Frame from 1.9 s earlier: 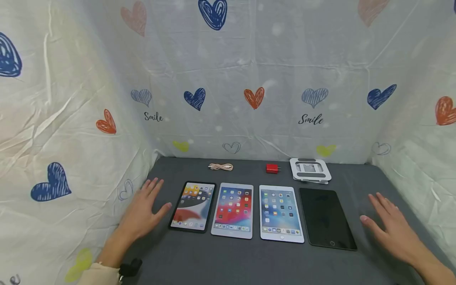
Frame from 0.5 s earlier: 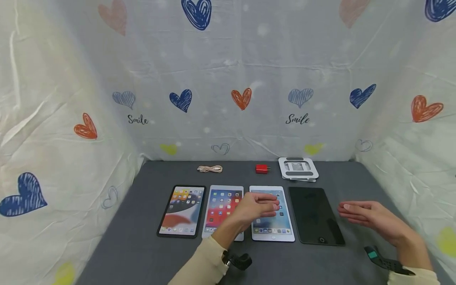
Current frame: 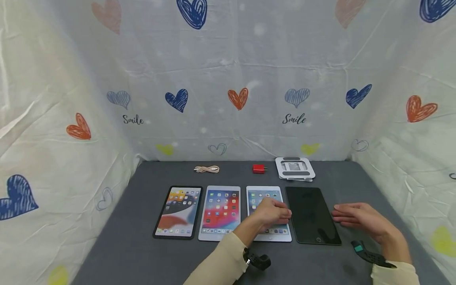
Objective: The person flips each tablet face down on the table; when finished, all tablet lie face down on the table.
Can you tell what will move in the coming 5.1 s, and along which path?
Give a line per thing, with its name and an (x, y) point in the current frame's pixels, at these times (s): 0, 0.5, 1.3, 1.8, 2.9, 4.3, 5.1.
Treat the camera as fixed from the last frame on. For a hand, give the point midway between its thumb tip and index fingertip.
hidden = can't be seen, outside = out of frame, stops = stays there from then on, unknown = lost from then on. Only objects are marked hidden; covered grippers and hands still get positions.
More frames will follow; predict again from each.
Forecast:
large space gray tablet: (312, 215) (316, 215) (326, 211) (317, 210) (301, 213) (311, 215) (311, 215)
left hand: (289, 211) (297, 213) (318, 200) (311, 184) (278, 192) (263, 192) (244, 204)
right hand: (335, 208) (337, 203) (343, 190) (320, 185) (320, 203) (326, 199) (289, 206)

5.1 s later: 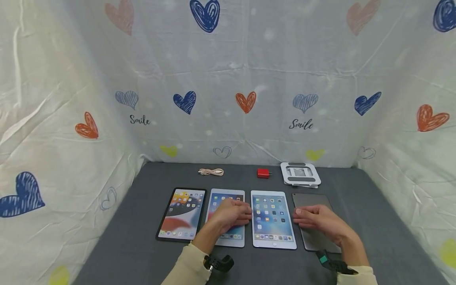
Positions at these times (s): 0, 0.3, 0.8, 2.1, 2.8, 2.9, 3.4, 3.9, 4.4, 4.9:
gold tablet with blue wallpaper: (272, 219) (272, 219) (273, 218) (292, 216) (273, 210) (272, 213) (267, 217) (267, 219) (274, 220) (274, 221)
left hand: (249, 209) (251, 208) (249, 207) (283, 193) (263, 189) (260, 190) (248, 198) (246, 203) (252, 206) (243, 202)
right hand: (294, 212) (293, 214) (294, 210) (303, 199) (278, 198) (276, 199) (286, 213) (287, 215) (292, 214) (298, 208)

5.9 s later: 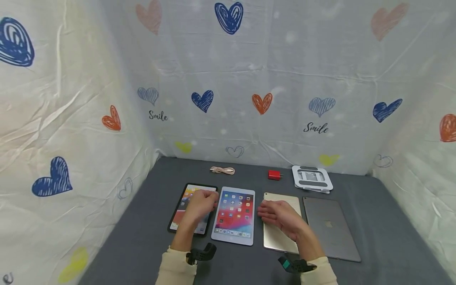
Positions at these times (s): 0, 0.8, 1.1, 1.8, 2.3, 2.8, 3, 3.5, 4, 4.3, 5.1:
gold tablet with red wallpaper: (234, 215) (234, 215) (235, 215) (265, 212) (257, 208) (247, 203) (242, 207) (237, 208) (238, 211) (241, 213) (241, 214)
left hand: (216, 195) (222, 200) (222, 199) (250, 204) (257, 181) (247, 180) (241, 179) (229, 184) (224, 192) (227, 197) (178, 188)
right hand: (261, 204) (258, 207) (260, 205) (284, 196) (270, 189) (251, 187) (248, 188) (253, 204) (256, 207) (259, 207) (232, 196)

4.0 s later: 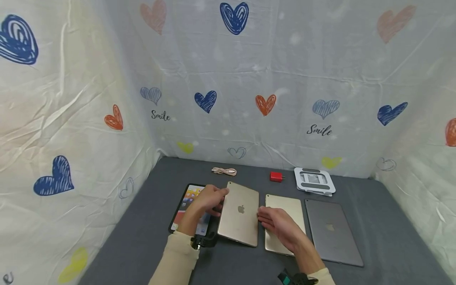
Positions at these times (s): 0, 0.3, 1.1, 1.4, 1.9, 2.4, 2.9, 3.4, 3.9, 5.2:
small gray tablet with black bezel: (195, 210) (195, 210) (195, 210) (195, 210) (196, 212) (218, 209) (220, 204) (211, 197) (201, 201) (202, 208)
left hand: (225, 194) (229, 199) (179, 188) (175, 193) (181, 196) (203, 197) (226, 182) (217, 177) (202, 177) (181, 192)
right hand: (258, 209) (261, 209) (233, 197) (221, 203) (219, 204) (233, 198) (233, 190) (216, 185) (215, 194) (235, 200)

